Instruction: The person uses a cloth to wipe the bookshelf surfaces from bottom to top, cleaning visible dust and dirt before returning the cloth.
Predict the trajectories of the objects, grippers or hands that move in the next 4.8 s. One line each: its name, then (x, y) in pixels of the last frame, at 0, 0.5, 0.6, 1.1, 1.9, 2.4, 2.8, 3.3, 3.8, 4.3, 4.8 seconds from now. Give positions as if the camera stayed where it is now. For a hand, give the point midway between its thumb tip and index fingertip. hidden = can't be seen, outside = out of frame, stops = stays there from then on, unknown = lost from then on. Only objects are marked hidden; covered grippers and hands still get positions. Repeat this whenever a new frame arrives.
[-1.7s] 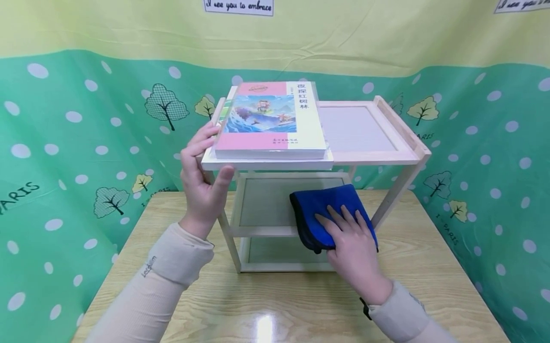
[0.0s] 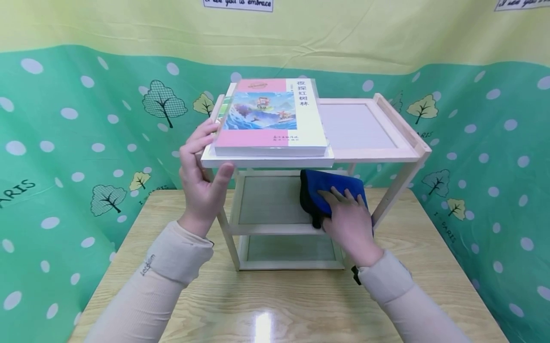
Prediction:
blue cloth with black trim: (333, 196) (332, 197) (331, 198) (328, 201) (315, 204) (308, 205) (303, 205) (297, 205) (288, 205) (278, 205) (269, 204)
right hand: (323, 204) (319, 206) (317, 208) (312, 214) (297, 220) (292, 221) (288, 221) (283, 221) (275, 221) (264, 220) (256, 218)

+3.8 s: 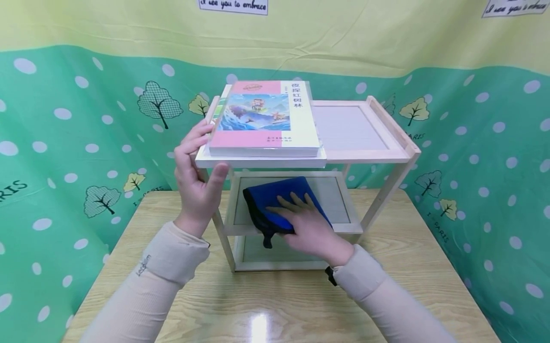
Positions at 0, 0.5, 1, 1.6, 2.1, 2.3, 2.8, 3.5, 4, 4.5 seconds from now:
blue cloth with black trim: (283, 206) (273, 205) (264, 204) (256, 204) (253, 205) (252, 205) (252, 206) (254, 211) (255, 214) (257, 217)
right hand: (270, 221) (259, 221) (251, 219) (241, 220) (236, 221) (235, 222) (235, 224) (236, 231) (238, 234) (241, 236)

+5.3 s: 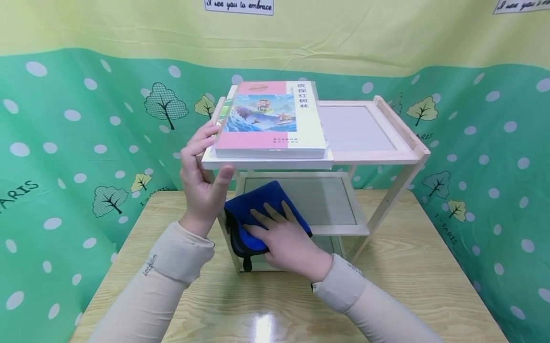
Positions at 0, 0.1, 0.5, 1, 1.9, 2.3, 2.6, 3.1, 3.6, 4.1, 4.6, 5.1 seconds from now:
blue cloth with black trim: (264, 218) (264, 218) (264, 218) (265, 218) (269, 220) (273, 221) (278, 221) (287, 221) (300, 220) (308, 219) (316, 218) (325, 215)
right hand: (251, 238) (251, 237) (252, 238) (253, 238) (261, 240) (267, 239) (272, 240) (283, 239) (297, 237) (305, 235) (314, 234) (322, 229)

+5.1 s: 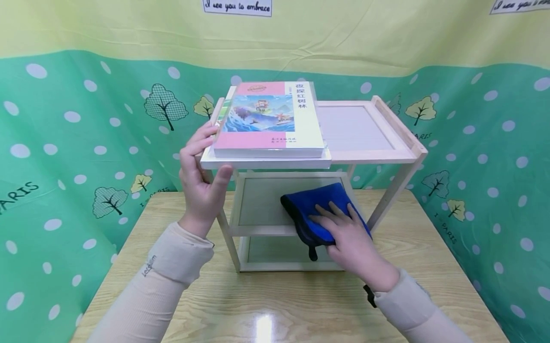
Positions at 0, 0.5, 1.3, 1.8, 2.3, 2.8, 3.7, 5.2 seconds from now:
blue cloth with black trim: (324, 214) (326, 212) (328, 210) (325, 212) (328, 214) (331, 212) (344, 209) (434, 127)
right hand: (321, 228) (322, 223) (325, 221) (328, 226) (339, 224) (347, 219) (355, 214) (470, 104)

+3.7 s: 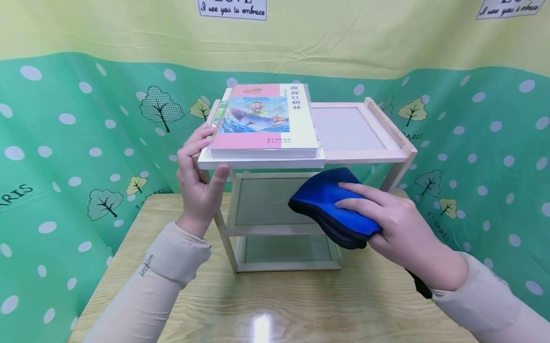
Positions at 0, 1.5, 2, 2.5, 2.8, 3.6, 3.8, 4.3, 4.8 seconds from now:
blue cloth with black trim: (338, 207) (423, 128) (404, 133) (381, 138) (367, 142) (355, 128) (355, 126) (356, 123) (357, 117)
right hand: (349, 212) (457, 106) unknown

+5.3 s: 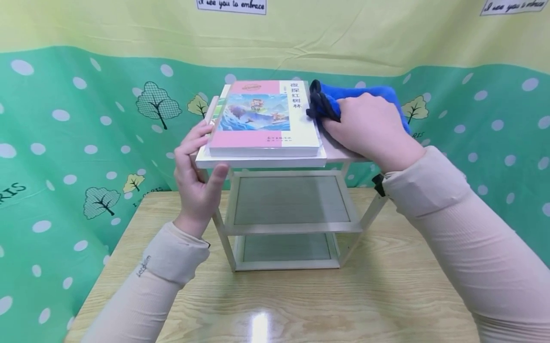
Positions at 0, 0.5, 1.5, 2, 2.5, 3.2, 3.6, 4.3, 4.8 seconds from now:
blue cloth with black trim: (359, 112) (359, 110) (360, 110) (363, 112) (366, 116) (362, 118) (363, 126) (371, 131) (376, 136)
right hand: (331, 123) (329, 117) (332, 118) (341, 127) (347, 128) (357, 129) (362, 139) (358, 154) (351, 142)

